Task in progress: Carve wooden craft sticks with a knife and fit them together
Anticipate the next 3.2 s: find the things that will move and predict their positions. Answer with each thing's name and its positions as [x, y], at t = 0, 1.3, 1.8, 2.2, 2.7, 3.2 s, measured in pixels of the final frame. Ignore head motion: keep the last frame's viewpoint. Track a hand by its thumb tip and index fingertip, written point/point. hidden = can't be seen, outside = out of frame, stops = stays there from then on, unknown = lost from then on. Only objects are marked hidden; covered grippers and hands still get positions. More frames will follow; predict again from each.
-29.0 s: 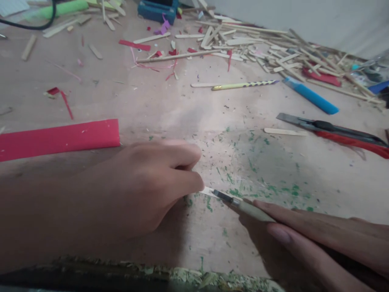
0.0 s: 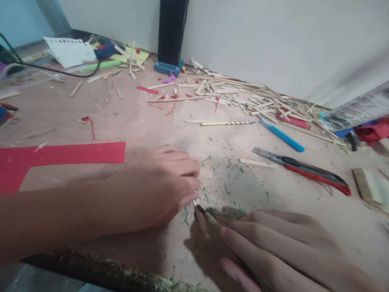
left hand: [199, 188]/[193, 193] [183, 193]/[182, 200] [185, 190]/[184, 200] [183, 197]/[180, 206] [189, 193]/[185, 203] [187, 192]/[188, 203]
right hand: [199, 263]/[208, 232] [208, 260]/[209, 229] [217, 258]/[217, 236] [203, 286]/[211, 231] [225, 252]/[217, 237] [205, 280]/[211, 232]

